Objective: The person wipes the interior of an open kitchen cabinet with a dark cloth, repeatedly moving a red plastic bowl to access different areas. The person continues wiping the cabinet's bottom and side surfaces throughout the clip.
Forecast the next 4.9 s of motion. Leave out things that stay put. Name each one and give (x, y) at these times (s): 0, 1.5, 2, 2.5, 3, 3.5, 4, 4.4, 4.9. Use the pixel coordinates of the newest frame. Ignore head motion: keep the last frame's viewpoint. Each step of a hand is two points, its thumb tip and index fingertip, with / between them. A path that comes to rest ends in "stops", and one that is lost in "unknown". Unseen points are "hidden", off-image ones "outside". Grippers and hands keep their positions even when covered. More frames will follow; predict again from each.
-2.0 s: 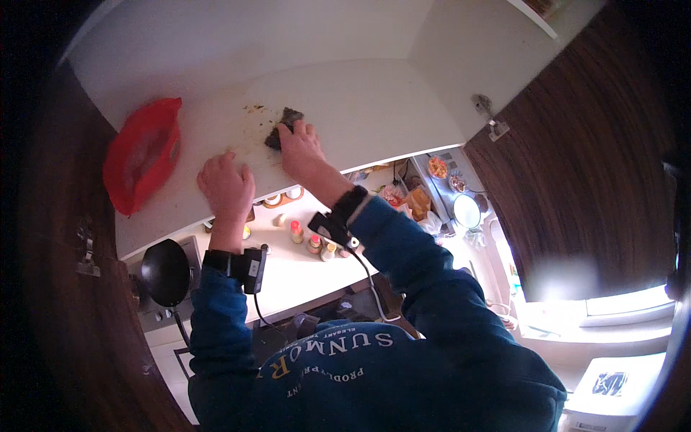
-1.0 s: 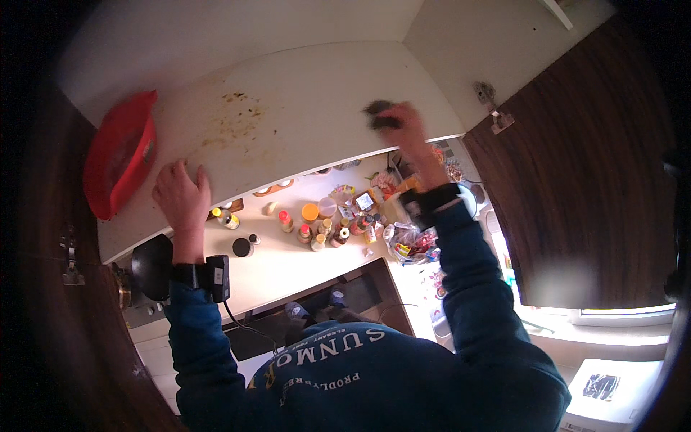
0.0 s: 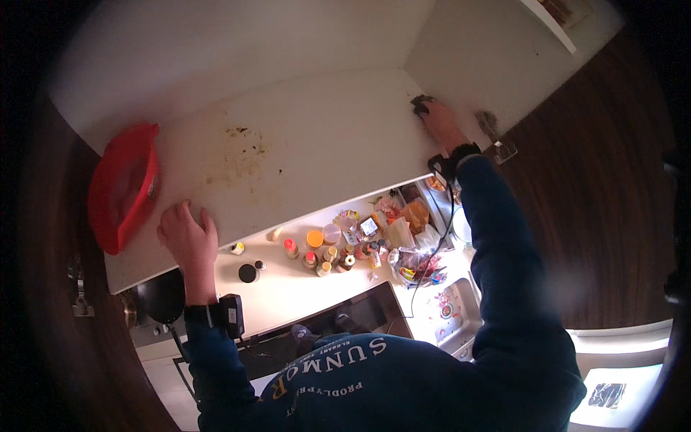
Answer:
dark gray cleaning cloth: (421, 105) (449, 78) (511, 58) (492, 8) (431, 6) (444, 19) (411, 81) (329, 74) (181, 154)
right hand: (424, 115)/(425, 105) (464, 100)/(463, 93) (517, 84)/(518, 72) (495, 21)/(498, 12) (439, 20)/(442, 11) (458, 31)/(459, 22) (418, 83)/(419, 80) (319, 90)/(329, 79) (203, 159)/(188, 150)

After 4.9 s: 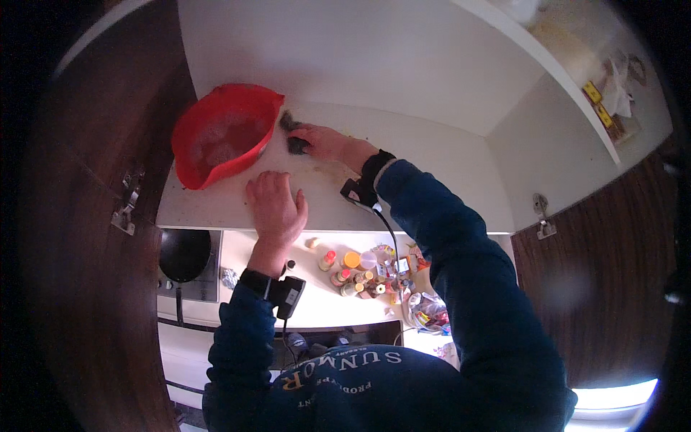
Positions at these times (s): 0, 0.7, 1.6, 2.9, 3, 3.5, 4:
dark gray cleaning cloth: (294, 134) (359, 133) (373, 144) (343, 181) stops
red plastic bowl: (225, 134) (225, 134) (225, 134) (224, 158) (224, 182) (247, 312) (251, 309)
left hand: (300, 193)/(288, 175) (283, 196)/(273, 184) (213, 184)/(225, 187) (192, 203)/(202, 185) (186, 217)/(201, 204) (202, 355)/(205, 329) (254, 349)/(243, 320)
right hand: (302, 148)/(290, 134) (361, 143)/(357, 129) (369, 163)/(371, 146) (308, 109)/(316, 109) (297, 127)/(287, 142) (302, 297)/(282, 272) (290, 315)/(279, 294)

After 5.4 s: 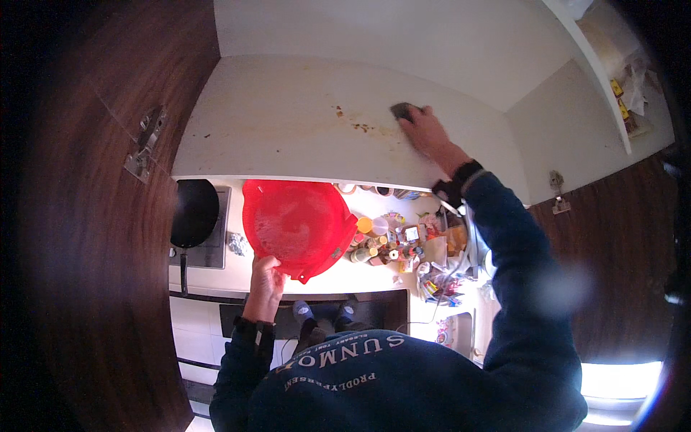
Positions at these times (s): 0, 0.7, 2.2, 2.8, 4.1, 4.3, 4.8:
dark gray cleaning cloth: (402, 112) (457, 134) (383, 129) (398, 140) (468, 125) (485, 150) (471, 165)
red plastic bowl: (296, 225) (303, 224) (304, 225) (333, 239) (282, 142) (278, 144) (263, 284)
left hand: (277, 260)/(277, 235) (282, 257)/(280, 230) (282, 256)/(280, 227) (307, 276)/(308, 252) (231, 182)/(233, 150) (227, 186)/(227, 156) (236, 342)/(225, 303)
right hand: (403, 121)/(409, 110) (443, 130)/(448, 119) (372, 140)/(371, 130) (376, 152)/(369, 133) (453, 122)/(452, 97) (476, 150)/(479, 126) (467, 165)/(462, 139)

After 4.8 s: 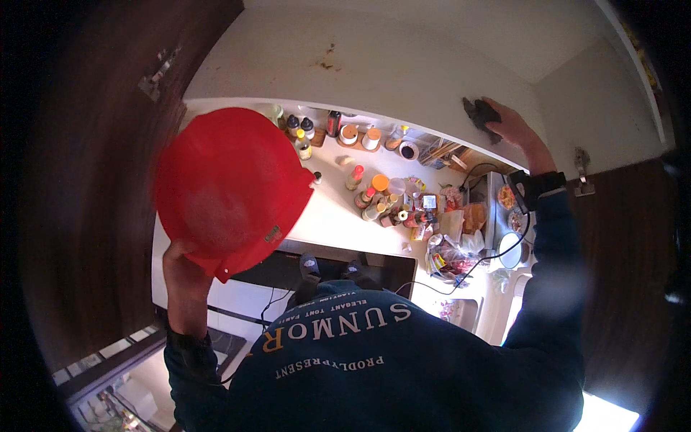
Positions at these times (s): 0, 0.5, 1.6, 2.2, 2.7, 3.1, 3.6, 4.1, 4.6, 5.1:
dark gray cleaning cloth: (483, 117) (342, 74) (287, 82) (374, 18) (344, 11) (265, 6) (224, 49) (209, 106) (360, 19) (246, 45)
red plastic bowl: (232, 190) (274, 182) (286, 149) (264, 148) (240, 148) (221, 148) (221, 146) (228, 142) (220, 151) (225, 145)
left hand: (193, 240)/(199, 209) (252, 220)/(258, 205) (261, 180)/(265, 157) (240, 178)/(244, 159) (216, 186)/(221, 160) (202, 182)/(208, 158) (205, 179)/(207, 158) (210, 172)/(214, 155) (201, 185)/(205, 163) (206, 178)/(211, 156)
right hand: (484, 125)/(482, 98) (341, 91)/(339, 68) (297, 93)/(281, 71) (373, 20)/(384, 6) (347, 15)/(345, 9) (268, 9)/(262, 6) (237, 54)/(218, 47) (222, 101)/(198, 97) (371, 23)/(367, 8) (259, 54)/(241, 41)

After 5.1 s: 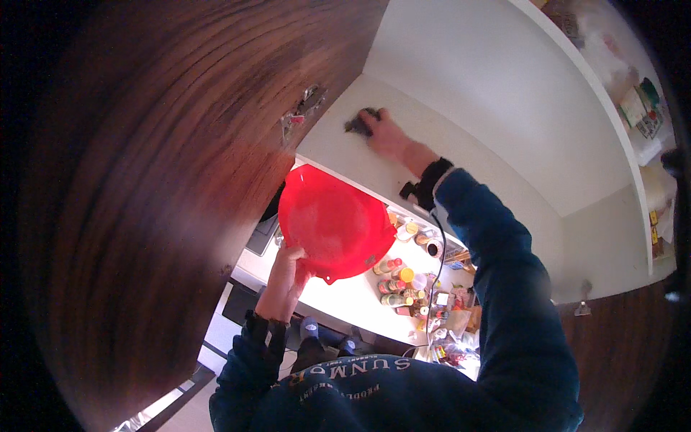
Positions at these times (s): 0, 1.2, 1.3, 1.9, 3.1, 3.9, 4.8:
dark gray cleaning cloth: (363, 122) (456, 128) (454, 127) (385, 138) (471, 188) (330, 150) (475, 236)
red plastic bowl: (335, 222) (349, 238) (349, 237) (350, 232) (357, 240) (327, 229) (419, 263)
left hand: (310, 247)/(311, 223) (319, 266)/(321, 239) (318, 265)/(321, 239) (321, 257)/(323, 231) (328, 262)/(331, 240) (311, 248)/(312, 232) (394, 276)/(396, 264)
right hand: (372, 137)/(359, 115) (459, 132)/(464, 122) (456, 132)/(461, 122) (390, 151)/(383, 137) (465, 199)/(469, 193) (332, 170)/(330, 156) (475, 248)/(480, 233)

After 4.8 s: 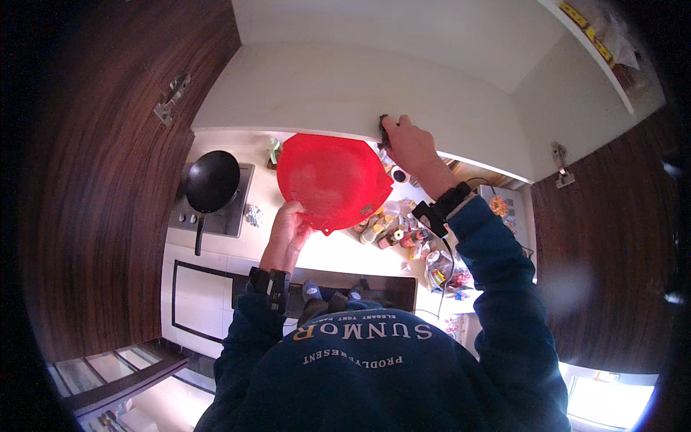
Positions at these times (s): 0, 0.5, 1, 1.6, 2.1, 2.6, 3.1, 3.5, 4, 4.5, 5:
dark gray cleaning cloth: (384, 131) (466, 137) (352, 119) (411, 100) (340, 84) (229, 142) (390, 72) (239, 94) (267, 126) (257, 111) (215, 148)
red plastic bowl: (333, 179) (370, 186) (344, 182) (303, 176) (284, 176) (257, 180) (262, 175) (254, 176) (253, 173) (251, 172) (239, 171)
left hand: (305, 200)/(312, 189) (344, 203)/(351, 193) (320, 195)/(330, 186) (274, 195)/(283, 182) (256, 198)/(263, 181) (235, 195)/(243, 184) (236, 202)/(241, 185) (231, 201)/(235, 186) (232, 199)/(239, 185) (233, 199)/(237, 184) (225, 191)/(229, 179)
right hand: (390, 143)/(389, 125) (462, 146)/(469, 129) (352, 136)/(356, 116) (399, 108)/(405, 95) (338, 95)/(341, 81) (239, 150)/(233, 132) (385, 78)/(388, 69) (252, 102)/(248, 91) (278, 138)/(269, 117) (268, 131)/(258, 102) (224, 148)/(212, 142)

